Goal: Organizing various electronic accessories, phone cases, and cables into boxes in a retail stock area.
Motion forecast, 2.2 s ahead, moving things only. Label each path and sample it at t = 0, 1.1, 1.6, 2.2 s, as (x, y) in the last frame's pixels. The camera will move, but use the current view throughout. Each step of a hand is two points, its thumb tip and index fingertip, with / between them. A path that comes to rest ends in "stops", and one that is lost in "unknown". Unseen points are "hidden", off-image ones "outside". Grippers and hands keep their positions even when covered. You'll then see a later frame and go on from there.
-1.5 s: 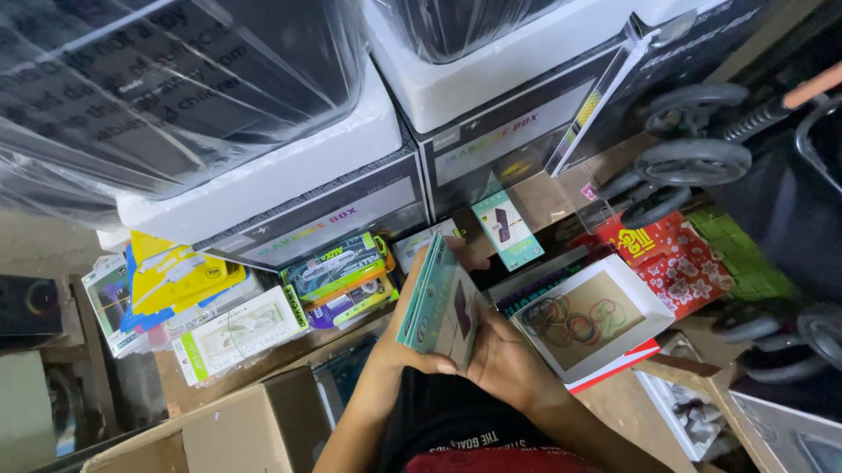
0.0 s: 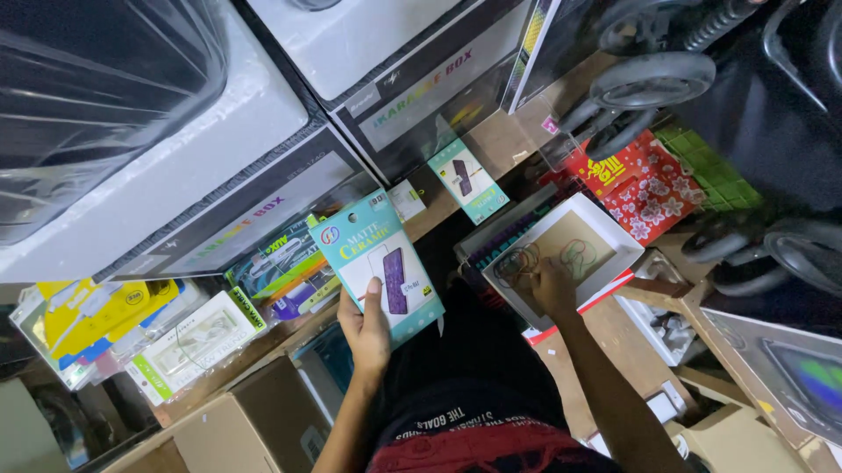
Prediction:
stack of teal screen protector packs: (378, 268) (410, 272) (457, 324) (436, 265)
thin rubber band: hidden (575, 260) (490, 298) hidden
left hand: (373, 283)/(369, 266) (400, 277)/(402, 261) (445, 317)/(455, 299) (421, 275)/(429, 250)
right hand: (532, 275)/(538, 271) (567, 266)/(569, 248) (489, 310)/(481, 234) (446, 238)/(430, 164)

